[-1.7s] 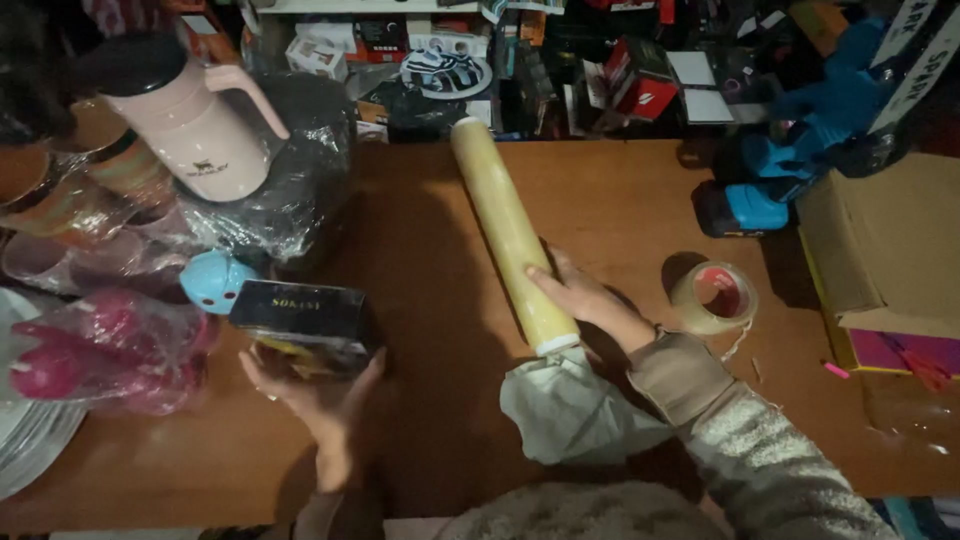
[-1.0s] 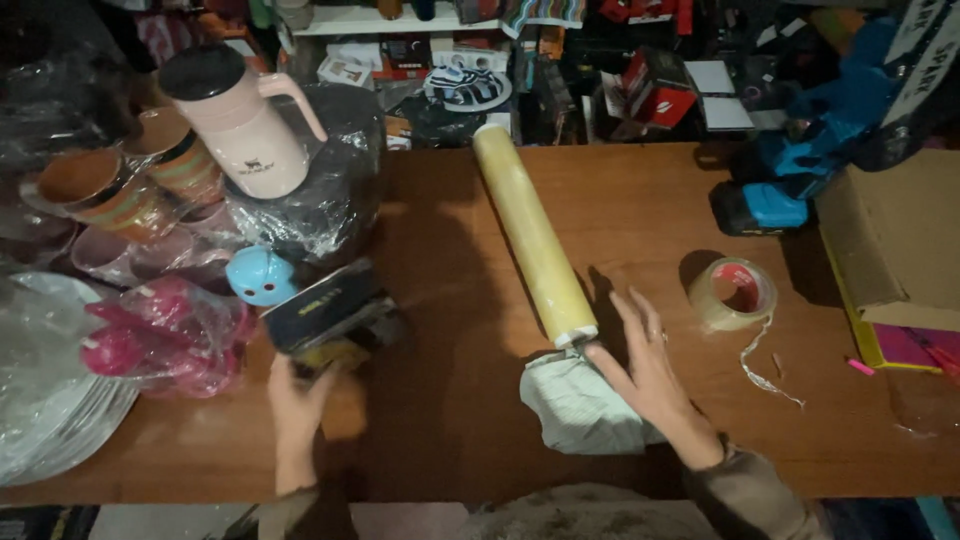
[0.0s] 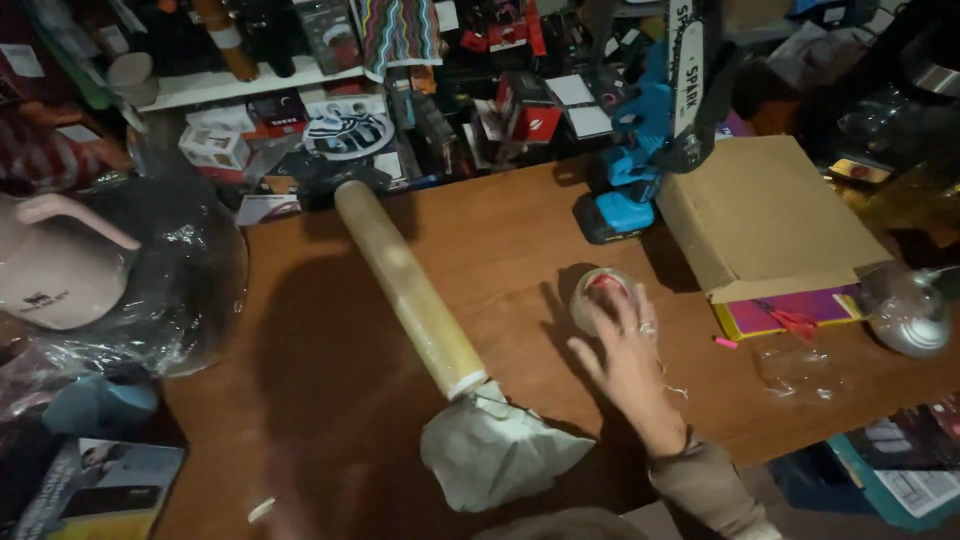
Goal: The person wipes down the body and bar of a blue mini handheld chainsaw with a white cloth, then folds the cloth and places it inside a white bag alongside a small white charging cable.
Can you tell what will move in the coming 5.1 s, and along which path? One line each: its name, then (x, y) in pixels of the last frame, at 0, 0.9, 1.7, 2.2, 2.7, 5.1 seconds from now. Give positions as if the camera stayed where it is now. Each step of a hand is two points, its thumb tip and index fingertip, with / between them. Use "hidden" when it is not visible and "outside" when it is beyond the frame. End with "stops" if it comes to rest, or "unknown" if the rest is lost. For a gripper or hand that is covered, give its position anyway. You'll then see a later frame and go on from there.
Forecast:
roll of cling film: (410, 289) (385, 285) (284, 292) (293, 315) stops
roll of clear tape: (603, 299) (613, 293) (349, 299) (365, 295) stops
white cloth: (495, 450) (495, 450) (495, 450) (495, 450) (443, 456) (390, 396)
twisted scrap of clear plastic: (675, 391) (675, 391) (675, 391) (662, 390) (648, 388) hidden
right hand: (571, 344)/(582, 303) (608, 333)/(615, 312) (366, 328)/(356, 314) (561, 335)/(571, 282) (639, 406)/(630, 377) (543, 375)/(522, 315)

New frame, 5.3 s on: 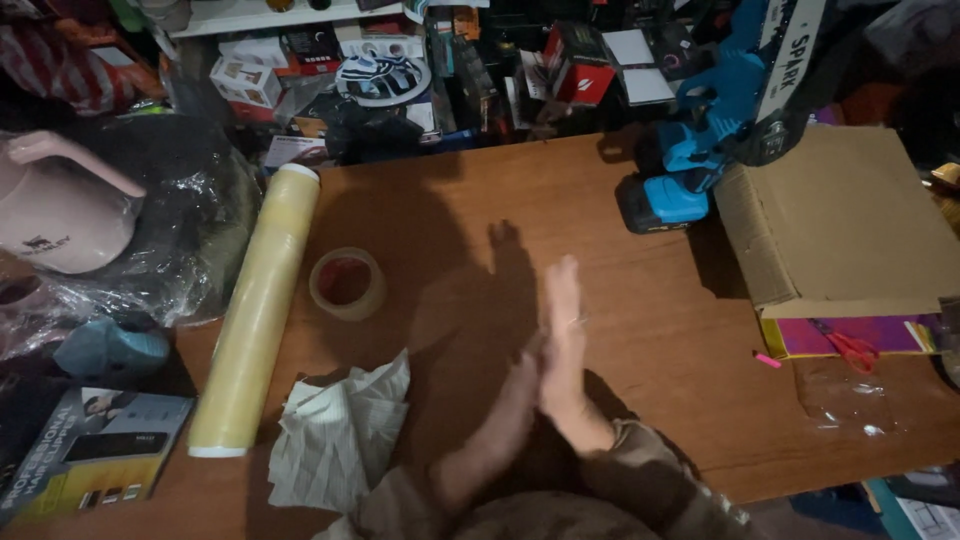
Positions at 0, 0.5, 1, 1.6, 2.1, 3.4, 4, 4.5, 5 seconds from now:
white cloth: (339, 432) (339, 432) (339, 432) (339, 432) hidden (444, 390) (613, 294) (595, 286) (601, 319)
blue mini chainsaw: (720, 127) (720, 127) (720, 127) (720, 127) (729, 98) (557, 225) (554, 234) (558, 228) (562, 228)
left hand: (522, 352)/(556, 332) (447, 332)/(522, 294) (509, 347)/(576, 370) (436, 337)/(510, 356) unknown
right hand: (538, 326)/(548, 273) (498, 394)/(504, 304) (531, 387)/(530, 398) (747, 437)/(774, 370) (696, 131)/(835, 69) (474, 464)/(475, 381) (565, 311)/(571, 266) (523, 319)/(520, 293) (574, 340)/(578, 325)

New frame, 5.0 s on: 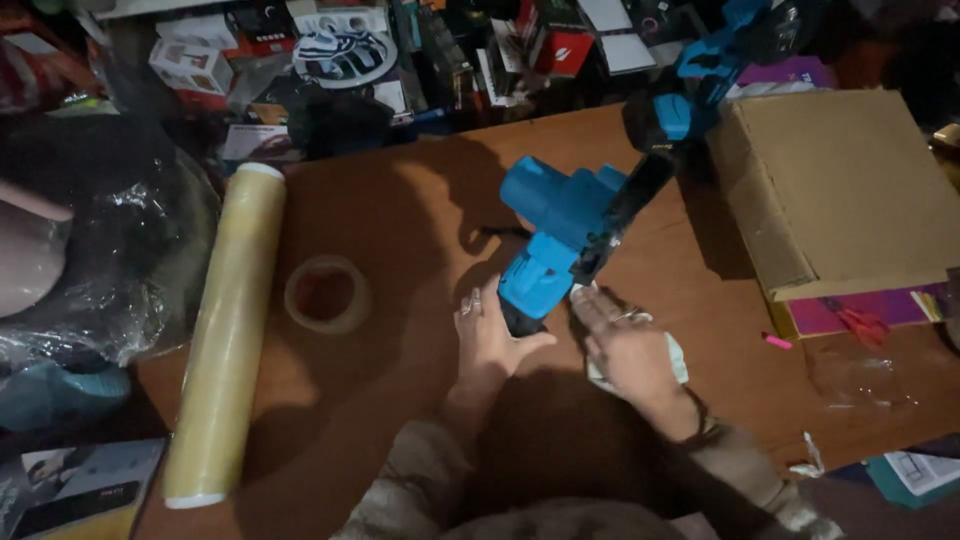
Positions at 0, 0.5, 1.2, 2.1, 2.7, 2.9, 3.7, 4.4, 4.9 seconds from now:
white cloth: (633, 348) (615, 367) (619, 381) (622, 387) (613, 381) (615, 378) (618, 376) (617, 390) (614, 395)
blue mini chainsaw: (567, 225) (571, 238) (565, 246) (578, 265) (569, 270) (570, 271) (563, 265) (565, 269) (558, 275)
left hand: (549, 346)/(499, 275) (549, 363)/(488, 274) (549, 365)/(508, 270) (537, 361)/(512, 283) stops
right hand: (582, 343)/(585, 325) (592, 356)/(588, 303) (575, 379)/(559, 343) (588, 365)/(572, 330) (546, 376)/(537, 350) (552, 365)/(543, 345) (566, 359)/(559, 345) (554, 369)/(539, 347) (557, 378)/(576, 367)

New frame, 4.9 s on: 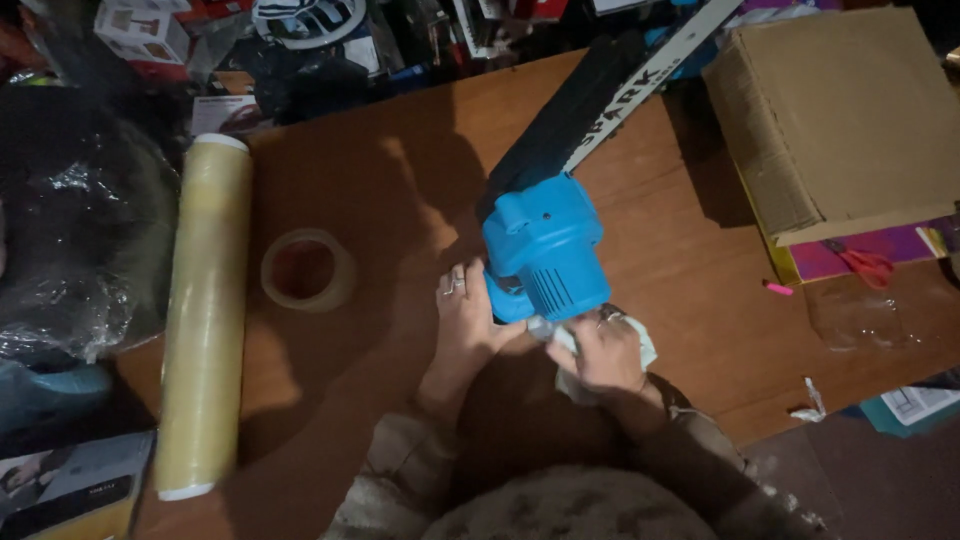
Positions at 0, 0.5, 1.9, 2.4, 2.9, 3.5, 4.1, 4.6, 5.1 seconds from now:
white cloth: (603, 354) (593, 342) (625, 286) (628, 325) (576, 309) (584, 308) (615, 319) (603, 336) (620, 329)
blue mini chainsaw: (543, 233) (547, 233) (549, 234) (555, 234) (549, 232) (555, 245) (541, 255) (535, 261) (534, 260)
left hand: (526, 325)/(486, 254) (526, 325)/(487, 256) (542, 330)/(486, 257) (549, 324)/(484, 264) (539, 335)/(486, 271) (533, 331)/(489, 274) (531, 369)/(500, 312) (542, 344)/(539, 300) (560, 364)/(496, 292)
right hand: (550, 339)/(568, 326) (541, 321)/(549, 307) (561, 272)/(563, 261) (576, 320)/(579, 325) (531, 324)/(515, 318) (538, 334)/(526, 320) (614, 315)/(613, 275) (557, 358)/(545, 342) (559, 356)/(548, 335)

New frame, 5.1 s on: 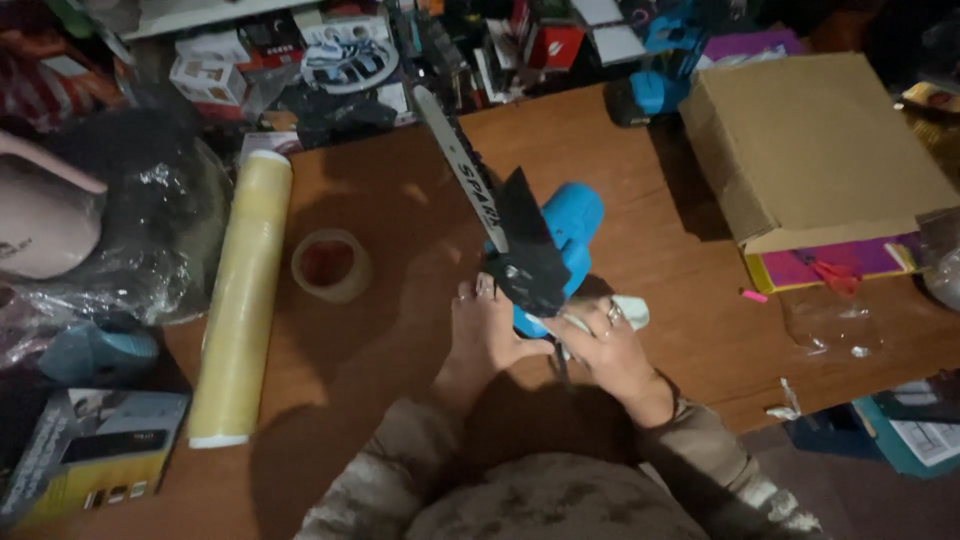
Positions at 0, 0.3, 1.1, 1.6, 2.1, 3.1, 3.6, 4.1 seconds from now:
white cloth: (607, 316) (619, 328) (596, 332) (600, 326) (603, 310) (596, 287) (585, 222) (571, 227)
blue mini chainsaw: (533, 258) (537, 260) (534, 247) (536, 250) (533, 246) (521, 253) (513, 241) (507, 231)
left hand: (557, 353)/(499, 289) (523, 347)/(482, 288) (548, 342)/(506, 288) (527, 358)/(492, 278) (535, 342)/(485, 268) (479, 287)/(479, 230) (498, 287)/(530, 267) (496, 304)/(526, 256)
right hand: (553, 340)/(545, 323) (586, 324)/(583, 314) (564, 319)/(557, 293) (554, 323)/(549, 317) (598, 308)/(599, 277) (605, 297)/(619, 271) (522, 252)/(529, 227) (515, 258)/(516, 246)

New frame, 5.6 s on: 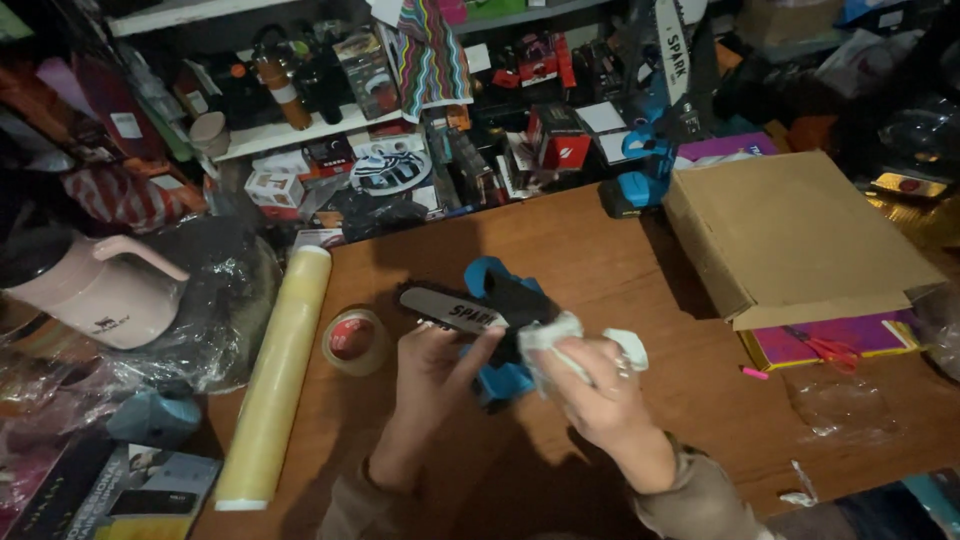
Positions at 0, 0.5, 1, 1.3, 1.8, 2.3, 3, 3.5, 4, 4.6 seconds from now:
white cloth: (573, 345) (564, 370) (559, 350) (516, 319) (524, 319) (620, 339) (545, 299) (549, 305) (558, 300) (547, 276)
blue mini chainsaw: (502, 322) (494, 327) (494, 321) (476, 319) (483, 317) (494, 321) (481, 317) (486, 320) (476, 319) (467, 321)
left hand: (496, 337)/(496, 327) (492, 341)/(491, 330) (503, 338)/(494, 333) (506, 339)/(486, 326) (502, 336)/(493, 323) (499, 336)/(483, 317) (501, 346)/(487, 315) (490, 341)/(494, 338) (479, 340)/(485, 340) (475, 343)/(470, 360)
right hand: (548, 369)/(543, 348) (559, 367)/(553, 341) (536, 365)/(523, 341) (530, 313)/(516, 281) (531, 307)/(511, 276) (586, 324)/(590, 327) (497, 324)/(522, 304) (506, 335)/(519, 340) (478, 319)/(471, 302) (452, 324)/(444, 321)

